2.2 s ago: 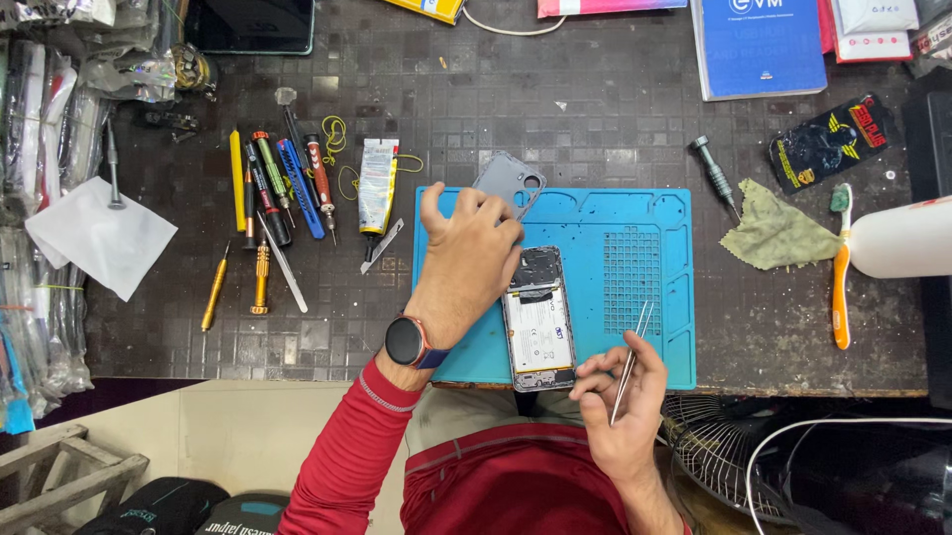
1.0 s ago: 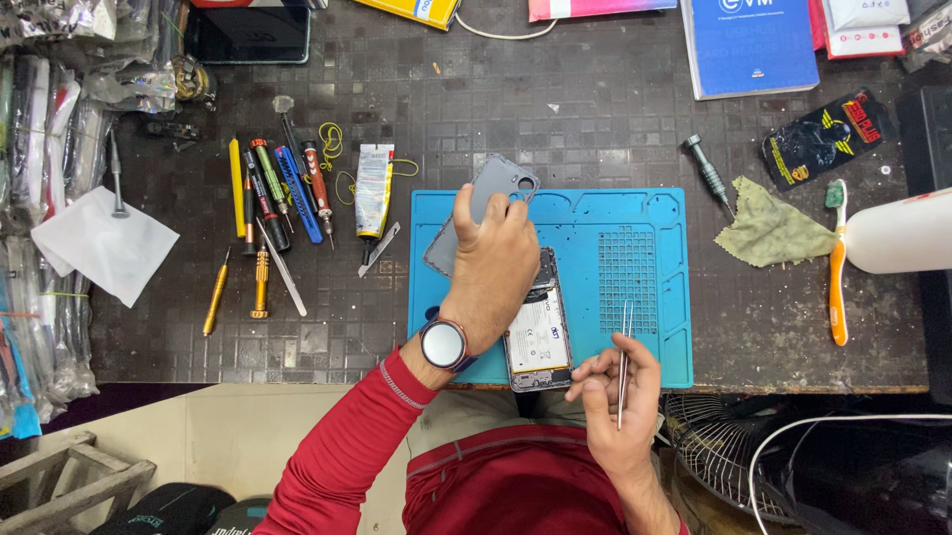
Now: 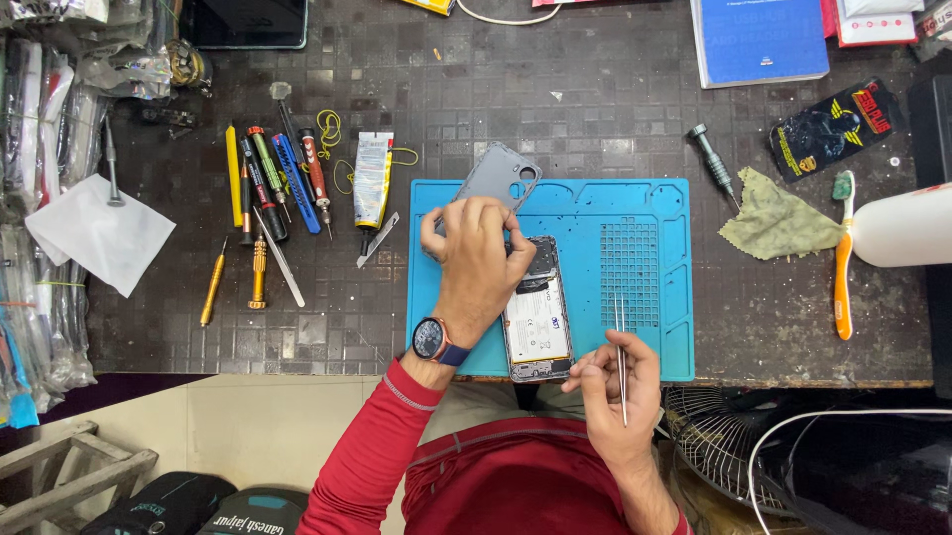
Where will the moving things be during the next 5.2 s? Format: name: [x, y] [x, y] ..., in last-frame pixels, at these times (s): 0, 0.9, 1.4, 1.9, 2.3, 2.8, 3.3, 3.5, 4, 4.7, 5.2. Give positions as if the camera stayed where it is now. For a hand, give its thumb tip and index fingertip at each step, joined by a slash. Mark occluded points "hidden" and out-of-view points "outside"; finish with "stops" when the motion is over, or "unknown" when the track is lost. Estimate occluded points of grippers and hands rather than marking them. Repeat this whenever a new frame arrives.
silver metal tweezers: [622, 360] [621, 359] [623, 360] [631, 359] [634, 360] [633, 364] [636, 361] [639, 361] [638, 364] [652, 360] [678, 387]
left hand: [520, 234]/[510, 225] [547, 240]/[545, 233] [540, 224]/[538, 231] [540, 227]/[531, 227] [527, 223]/[525, 223] [536, 236]/[526, 232] [524, 225]/[519, 233] [538, 235]/[521, 233] [504, 232]/[501, 227] [423, 223]/[405, 210] [523, 267]/[510, 245]
right hand: [589, 368]/[609, 333] [591, 367]/[609, 331] [594, 366]/[610, 330] [597, 365]/[620, 331] [602, 365]/[624, 331] [602, 367]/[622, 334] [605, 366]/[629, 334] [607, 367]/[634, 336] [608, 368]/[635, 337] [638, 363]/[649, 337] [657, 387]/[647, 361]

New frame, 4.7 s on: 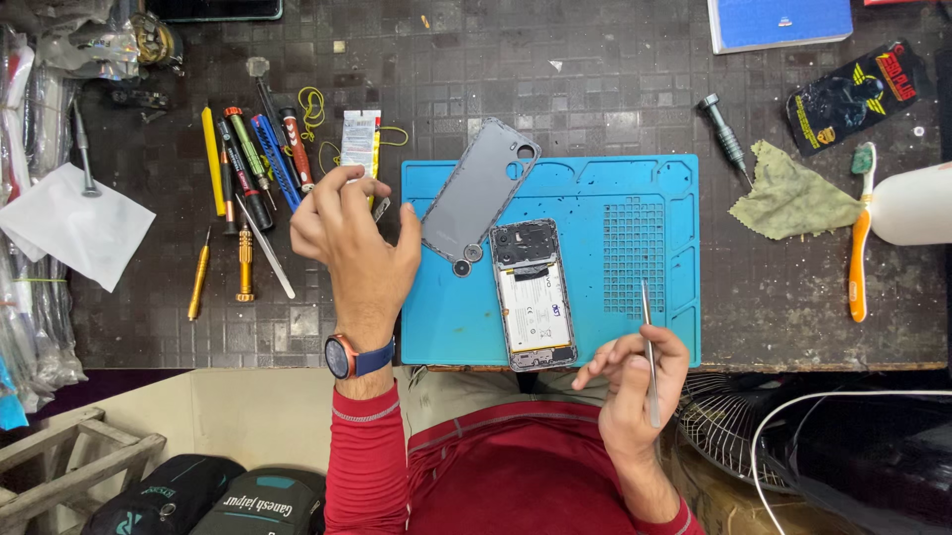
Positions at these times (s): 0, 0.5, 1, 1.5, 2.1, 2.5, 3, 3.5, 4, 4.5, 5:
opened smartphone with exposed battery: [533, 294] [533, 294] [539, 304] [535, 329] [539, 340] [540, 334] stops
silver metal tweezers: [650, 352] [676, 383] [672, 375] [604, 334] [629, 334] [613, 328] [614, 316] [603, 317] [608, 310] [621, 294] [635, 266]
left hand: [408, 212]/[387, 199] [515, 257]/[501, 234] [545, 264]/[520, 223] [531, 256]/[521, 255] [547, 259]/[535, 257] [547, 251]/[534, 254] [546, 252]/[533, 257] [548, 250]/[533, 252] [546, 250]/[532, 255] [547, 251]/[536, 252] [545, 254]/[541, 252]
right hand: [635, 355]/[647, 328] [654, 382]/[645, 354] [647, 366]/[665, 350] [570, 311]/[605, 314] [606, 325]/[608, 295] [582, 311]/[600, 310] [582, 298]/[605, 300] [574, 294]/[590, 305] [578, 291]/[596, 301] [594, 278]/[608, 284] [610, 257]/[616, 255]

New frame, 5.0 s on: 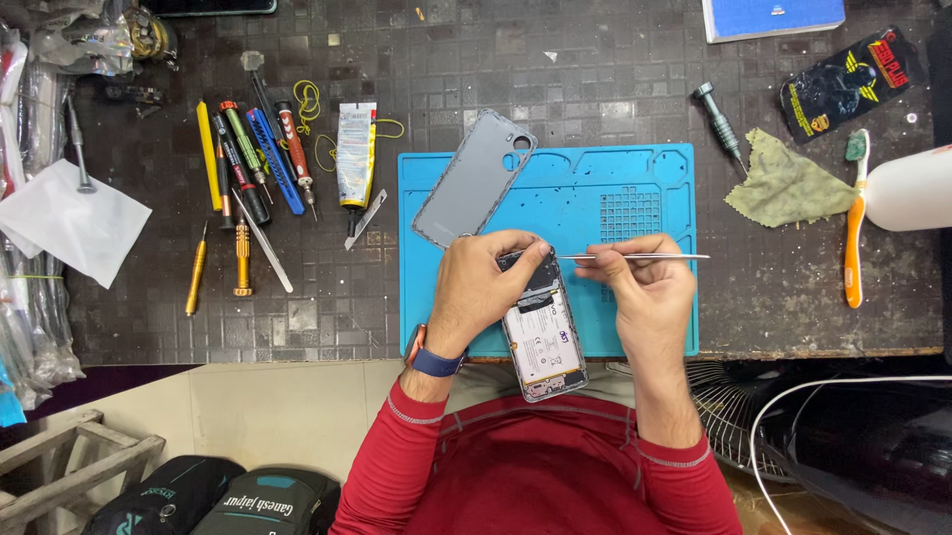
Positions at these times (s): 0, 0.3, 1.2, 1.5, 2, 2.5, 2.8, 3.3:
silver metal tweezers: [632, 257] [635, 244] [641, 280] [630, 283] [627, 278] [628, 269] [627, 261] [628, 255]
right hand: [607, 248]/[614, 247] [604, 239]/[609, 241] [598, 271]/[620, 262] [587, 272]/[612, 266] [586, 266]/[607, 269] [589, 258]/[602, 262] [592, 256]/[600, 254] [597, 252]/[601, 253]

